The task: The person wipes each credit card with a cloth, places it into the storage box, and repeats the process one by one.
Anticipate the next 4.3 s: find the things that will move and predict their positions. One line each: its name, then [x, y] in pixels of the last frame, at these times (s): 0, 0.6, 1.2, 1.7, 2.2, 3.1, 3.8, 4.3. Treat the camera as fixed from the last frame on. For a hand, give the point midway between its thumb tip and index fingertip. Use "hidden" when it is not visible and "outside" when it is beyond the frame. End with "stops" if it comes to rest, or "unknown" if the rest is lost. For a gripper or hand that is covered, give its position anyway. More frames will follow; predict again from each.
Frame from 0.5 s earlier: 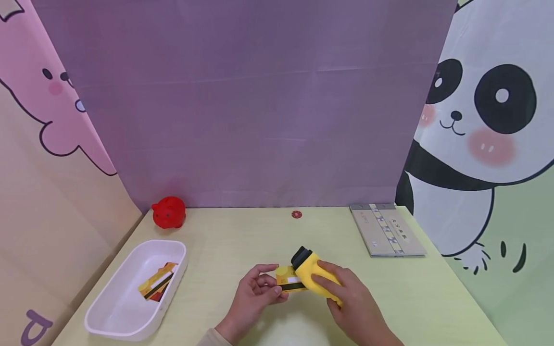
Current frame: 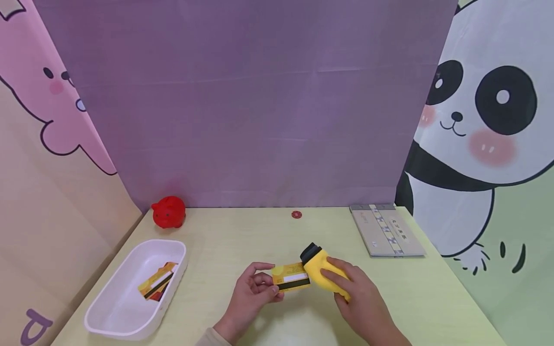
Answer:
yellow credit card with black stripe: [290, 277] [279, 268] [233, 245] [185, 244] [160, 257] [162, 274] [159, 279] [161, 278]
yellow cleaning tool with black tip: [325, 270] [340, 264] [365, 262] [386, 262] [408, 266] [429, 285] [420, 291] [420, 291]
left hand: [288, 274] [276, 265] [231, 246] [186, 246] [164, 256] [172, 274] [175, 278] [176, 282]
right hand: [337, 278] [352, 270] [374, 267] [394, 266] [414, 270] [435, 289] [425, 297] [423, 293]

